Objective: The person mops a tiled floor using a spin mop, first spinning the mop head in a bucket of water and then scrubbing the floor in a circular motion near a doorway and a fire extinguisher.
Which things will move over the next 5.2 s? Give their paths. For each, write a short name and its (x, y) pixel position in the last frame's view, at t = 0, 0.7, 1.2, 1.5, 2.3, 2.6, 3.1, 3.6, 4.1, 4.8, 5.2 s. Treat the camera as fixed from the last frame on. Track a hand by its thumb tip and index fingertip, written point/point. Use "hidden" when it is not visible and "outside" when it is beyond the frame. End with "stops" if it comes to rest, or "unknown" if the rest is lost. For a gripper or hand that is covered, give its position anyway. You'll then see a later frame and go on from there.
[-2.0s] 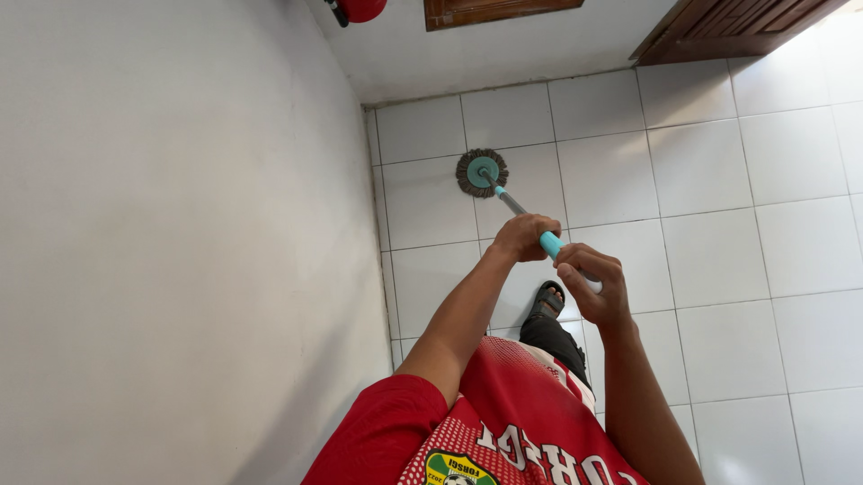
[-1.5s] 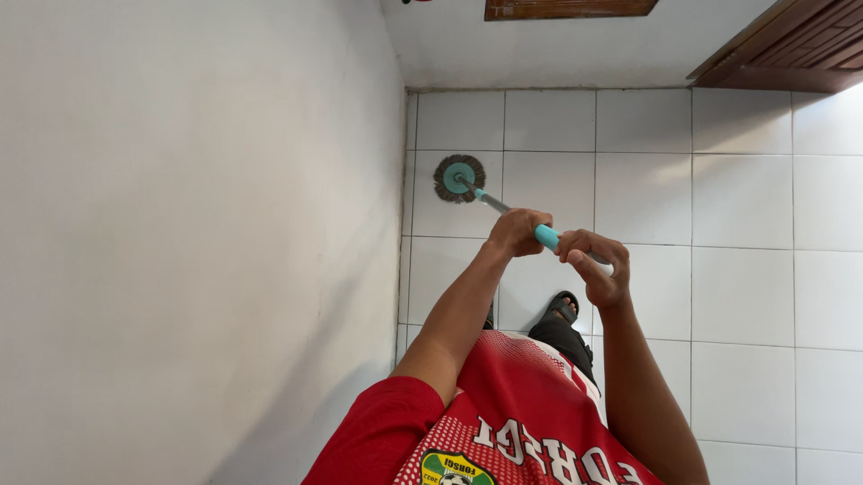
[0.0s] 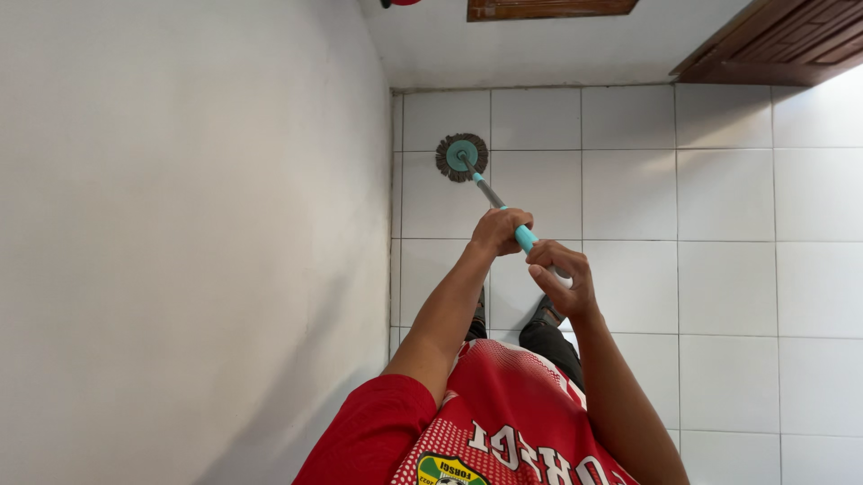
teal spin mop: (489, 193) (468, 220) (603, 244) (711, 254) (625, 262) (617, 263) (756, 265) (701, 262) (617, 266) (700, 259) (644, 253)
left hand: (520, 239)/(522, 231) (511, 256)/(510, 254) (642, 280)/(654, 271) (725, 296)/(738, 290) (643, 286)/(645, 282) (643, 287)/(648, 283) (752, 306)/(763, 303) (709, 297)/(712, 294) (640, 294)/(641, 292) (721, 302)/(727, 301) (660, 300)/(659, 299)
right hand: (532, 268)/(539, 277) (542, 289)/(547, 296) (743, 315)/(731, 322) (848, 338)/(831, 345) (752, 323)/(742, 330) (750, 317)/(739, 323) outside/(854, 357) (822, 346)/(810, 354) (747, 331)/(738, 336) (861, 347)/(838, 355) (750, 344)/(731, 349)

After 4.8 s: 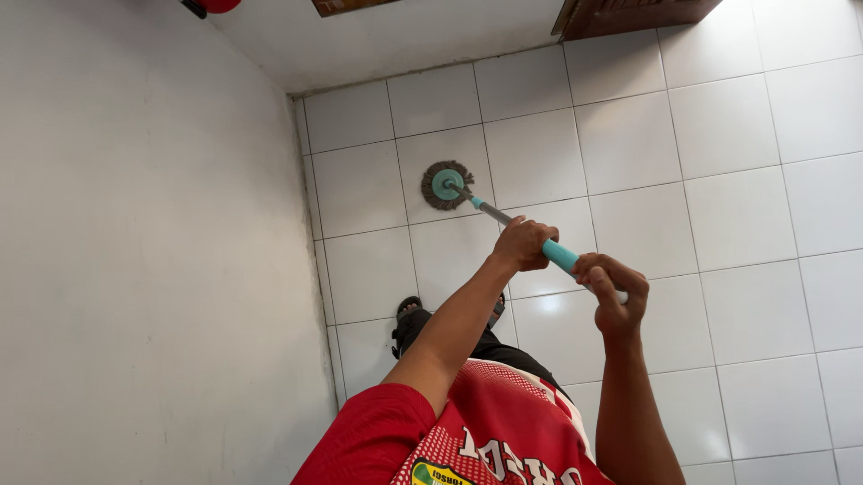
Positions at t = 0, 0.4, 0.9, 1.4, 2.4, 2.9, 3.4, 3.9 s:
teal spin mop: (494, 213) (431, 215) (293, 210) (225, 221) (322, 241) (270, 259) (258, 260) (362, 251)
left hand: (542, 250)/(548, 248) (483, 258)/(481, 257) (357, 242)/(352, 239) (302, 238)/(287, 237) (395, 256)/(399, 238) (350, 260)/(353, 257) (334, 259)/(336, 257) (420, 265)/(425, 263)
right hand: (597, 271)/(584, 282) (475, 285)/(475, 292) (305, 280)/(315, 283) (235, 277)/(243, 281) (334, 277)/(332, 284) (273, 291)/(287, 288) (286, 279)/(294, 279) (423, 285)/(418, 288)

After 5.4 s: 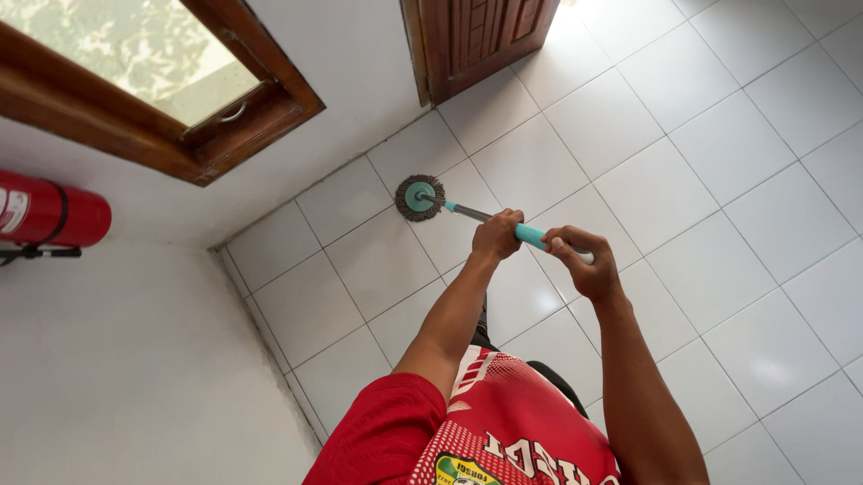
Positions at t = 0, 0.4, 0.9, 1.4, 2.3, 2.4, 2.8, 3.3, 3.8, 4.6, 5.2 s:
teal spin mop: (471, 213) (556, 175) (533, 158) (462, 170) (566, 173) (557, 173) (517, 172) (597, 162) (673, 194) (549, 172) (487, 198)
left hand: (517, 231)/(517, 228) (580, 217)/(584, 212) (559, 202)/(561, 198) (499, 206)/(500, 197) (582, 221)/(590, 215) (575, 222)/(581, 216) (551, 213)/(555, 209) (603, 217)/(609, 214) (667, 262)/(677, 254) (576, 219)/(580, 213) (521, 233)/(526, 227)
right hand: (555, 241)/(547, 246) (608, 227)/(603, 230) (594, 201)/(589, 212) (532, 199)/(530, 211) (613, 229)/(608, 238) (607, 227)/(605, 239) (602, 220)/(594, 231) (646, 235)/(636, 242) (720, 255)/(707, 264) (623, 218)/(618, 231) (574, 236)/(568, 244)

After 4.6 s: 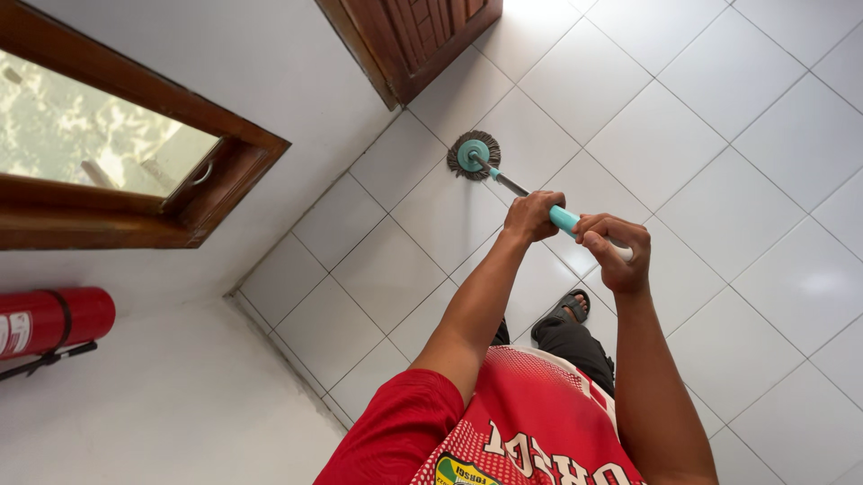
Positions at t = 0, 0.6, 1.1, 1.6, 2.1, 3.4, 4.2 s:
teal spin mop: (511, 186) (456, 222) (606, 207) (722, 193) (640, 213) (648, 210) (609, 245)
left hand: (555, 220)/(558, 214) (503, 243)/(507, 235) (637, 235)/(643, 231) (731, 237)/(739, 227) (667, 229)/(667, 226) (666, 241)/(666, 232) (649, 254)/(648, 249)
right hand: (589, 235)/(587, 248) (546, 255)/(542, 263) (729, 258)/(718, 268) (833, 266)/(833, 278) (774, 246)/(769, 254) (776, 273)/(765, 282) (767, 269)/(755, 282)

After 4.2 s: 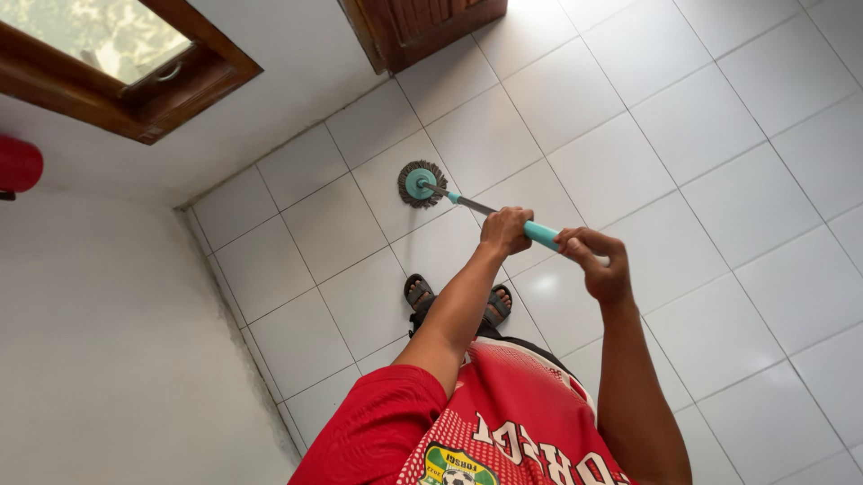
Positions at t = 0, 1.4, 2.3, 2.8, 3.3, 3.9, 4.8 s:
teal spin mop: (475, 206) (366, 320) (367, 340) (514, 280) (502, 275) (472, 291) (425, 265)
left hand: (523, 235)/(523, 230) (426, 333)/(420, 330) (418, 342)/(421, 339) (551, 302)/(560, 296) (543, 286)/(544, 282) (518, 298)/(523, 293) (481, 279)/(484, 277)
right hand: (573, 241)/(563, 252) (400, 402)/(407, 403) (434, 388)/(430, 384) (587, 350)/(581, 355) (579, 325)/(582, 329) (577, 319)/(570, 325) (503, 307)/(502, 314)

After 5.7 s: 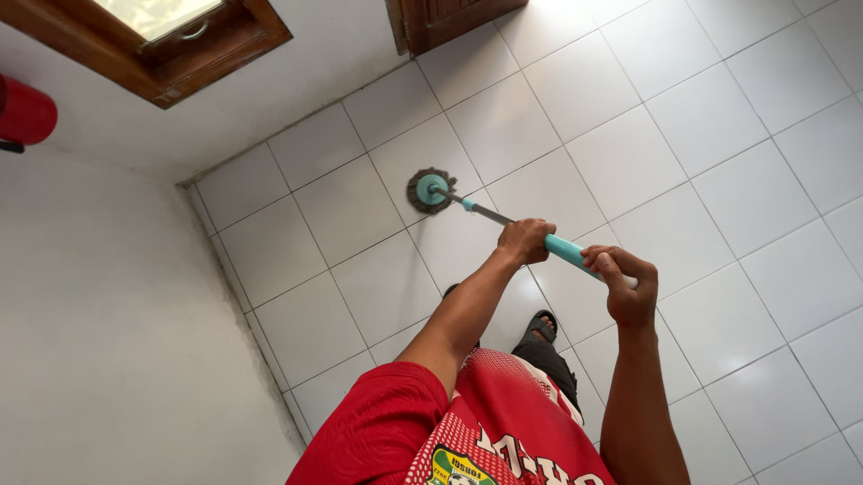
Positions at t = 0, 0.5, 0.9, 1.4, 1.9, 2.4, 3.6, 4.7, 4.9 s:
teal spin mop: (491, 214) (516, 197) (453, 186) (420, 208) (498, 210) (523, 195) (598, 203) (629, 193) (656, 199)
left hand: (539, 243)/(545, 243) (547, 239)/(552, 234) (489, 224)/(491, 217) (467, 240)/(467, 234) (546, 243)/(552, 241) (551, 239)/(558, 234) (615, 249)/(621, 246) (633, 236)/(642, 228) (669, 239)/(675, 237)
right hand: (605, 255)/(589, 267) (573, 258)/(573, 267) (502, 246)/(505, 252) (498, 251)/(496, 259) (607, 255)/(593, 267) (581, 254)/(576, 264) (691, 271)/(676, 284) (724, 265)/(719, 273) (778, 268)/(766, 278)

